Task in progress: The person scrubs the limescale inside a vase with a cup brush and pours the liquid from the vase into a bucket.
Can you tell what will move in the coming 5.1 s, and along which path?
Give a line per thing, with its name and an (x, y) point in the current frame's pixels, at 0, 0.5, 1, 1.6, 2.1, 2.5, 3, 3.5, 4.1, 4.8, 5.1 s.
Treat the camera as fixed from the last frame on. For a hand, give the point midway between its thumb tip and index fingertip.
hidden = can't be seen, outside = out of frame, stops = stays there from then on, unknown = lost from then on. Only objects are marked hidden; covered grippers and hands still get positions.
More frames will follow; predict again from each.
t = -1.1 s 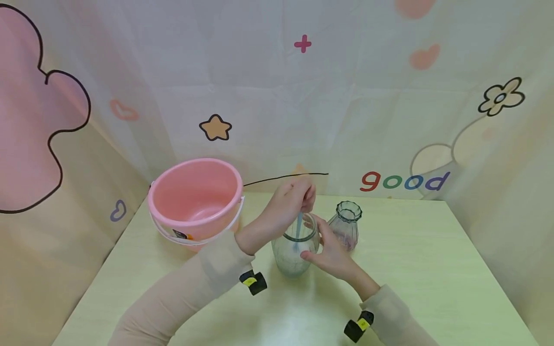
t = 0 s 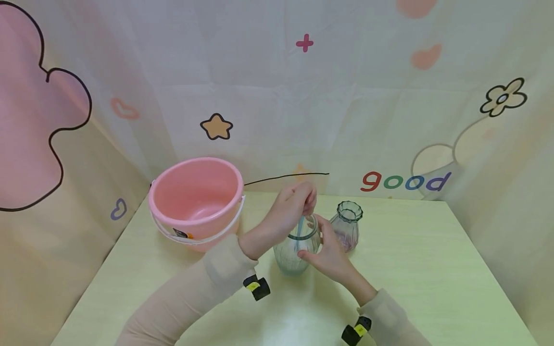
blue-handled cup brush with white sponge head: (299, 232) (300, 238) (301, 232) (302, 220) (300, 224) (301, 232) (302, 238) (300, 237) (300, 228) (302, 217) (302, 218)
left hand: (308, 195) (309, 206) (312, 198) (314, 179) (310, 184) (312, 194) (314, 206) (310, 203) (310, 189) (312, 175) (311, 177)

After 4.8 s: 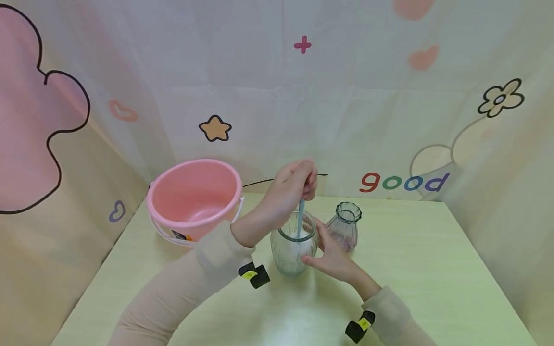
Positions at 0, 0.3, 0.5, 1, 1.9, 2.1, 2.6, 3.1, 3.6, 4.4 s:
blue-handled cup brush with white sponge head: (300, 218) (301, 219) (300, 224) (298, 234) (297, 234) (297, 231) (299, 221) (298, 227) (297, 237) (299, 234)
left hand: (311, 176) (310, 178) (310, 184) (309, 197) (307, 198) (307, 193) (310, 181) (308, 189) (308, 204) (311, 198)

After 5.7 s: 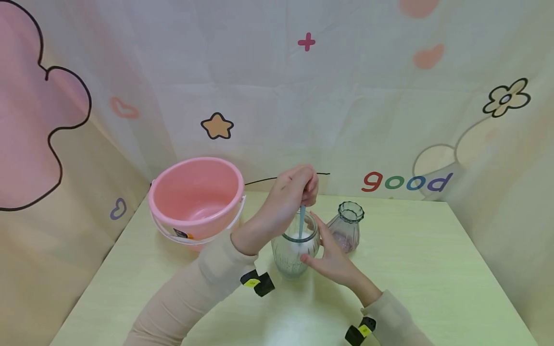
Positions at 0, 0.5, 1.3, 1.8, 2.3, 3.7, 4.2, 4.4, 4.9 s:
blue-handled cup brush with white sponge head: (301, 222) (302, 234) (301, 239) (299, 229) (301, 219) (300, 238) (300, 237) (301, 239) (301, 223)
left hand: (310, 182) (314, 197) (312, 206) (309, 192) (311, 177) (310, 207) (311, 206) (312, 207) (310, 185)

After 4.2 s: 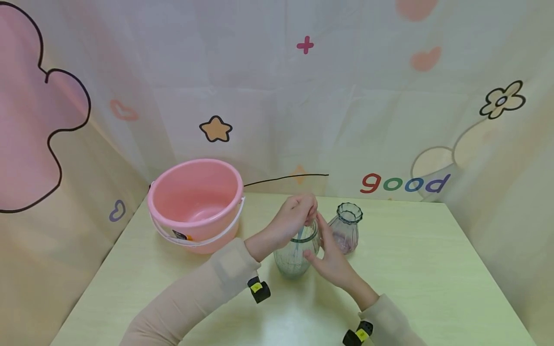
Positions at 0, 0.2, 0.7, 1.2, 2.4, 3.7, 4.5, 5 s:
blue-handled cup brush with white sponge head: (299, 238) (300, 240) (300, 224) (302, 221) (296, 236) (299, 222) (296, 232) (296, 237)
left hand: (309, 207) (311, 208) (308, 186) (312, 182) (305, 202) (306, 183) (304, 197) (306, 204)

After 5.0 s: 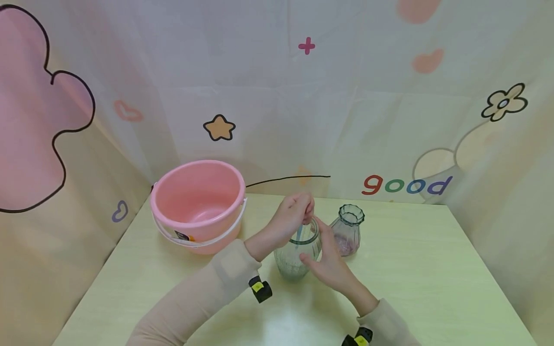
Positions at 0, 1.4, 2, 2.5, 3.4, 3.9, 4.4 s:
blue-handled cup brush with white sponge head: (298, 238) (303, 220) (302, 234) (302, 241) (305, 231) (306, 230) (302, 236)
left hand: (308, 205) (311, 180) (312, 198) (313, 209) (318, 195) (319, 192) (313, 201)

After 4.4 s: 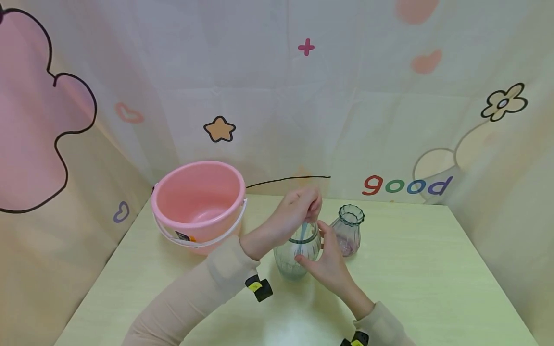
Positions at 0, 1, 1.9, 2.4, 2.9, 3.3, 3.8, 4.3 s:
blue-handled cup brush with white sponge head: (302, 235) (301, 241) (302, 224) (302, 222) (301, 233) (303, 240) (302, 238) (304, 228)
left hand: (313, 201) (313, 209) (309, 184) (308, 184) (312, 198) (317, 209) (315, 205) (314, 193)

